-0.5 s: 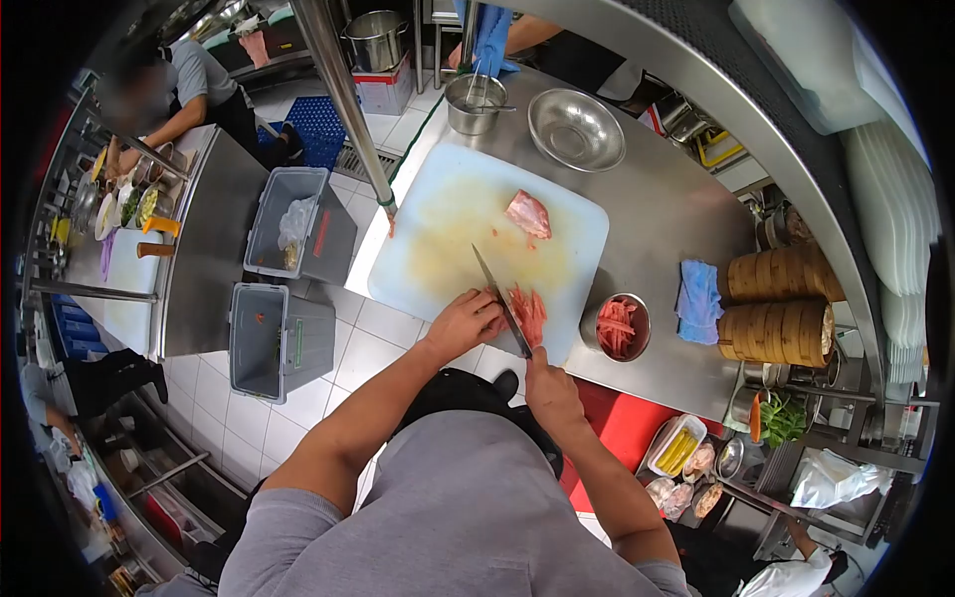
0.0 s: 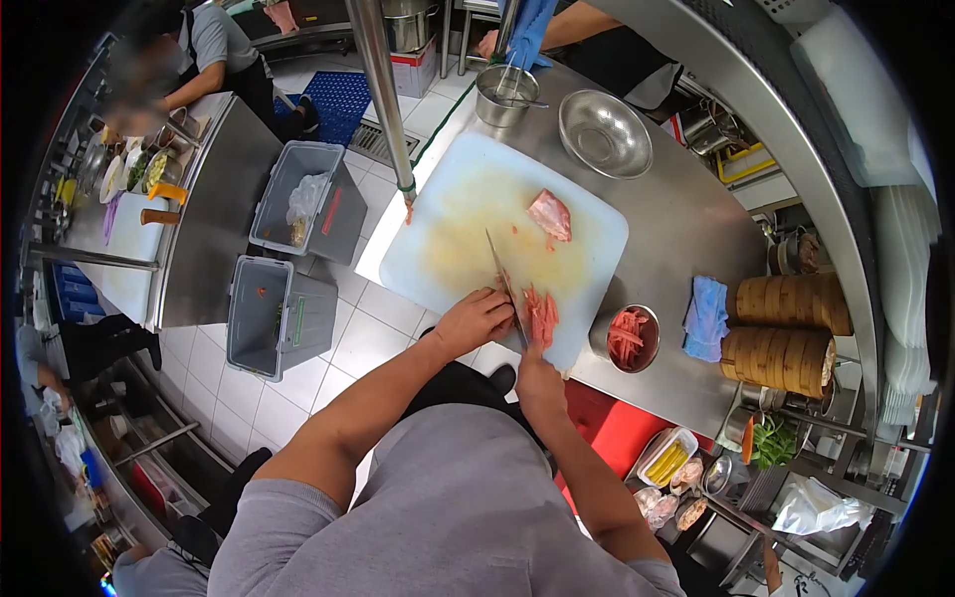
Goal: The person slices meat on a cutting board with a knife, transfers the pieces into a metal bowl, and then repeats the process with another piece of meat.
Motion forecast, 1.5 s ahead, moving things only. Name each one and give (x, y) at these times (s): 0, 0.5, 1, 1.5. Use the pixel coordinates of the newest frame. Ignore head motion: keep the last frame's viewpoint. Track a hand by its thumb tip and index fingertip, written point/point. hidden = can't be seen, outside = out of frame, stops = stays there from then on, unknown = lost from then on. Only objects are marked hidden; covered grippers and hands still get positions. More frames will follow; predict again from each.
kitchen knife with yellow handle: (512, 300) (513, 302) (511, 301) (545, 302)
pile of sliced meat strips: (540, 316) (540, 316) (540, 316) (538, 294)
left hand: (505, 323)/(510, 317) (500, 326)/(506, 321) (499, 326)/(504, 319) (521, 343)/(531, 310)
right hand: (523, 357)/(533, 356) (528, 357)/(542, 348) (522, 362)/(532, 358) (552, 349)/(579, 345)

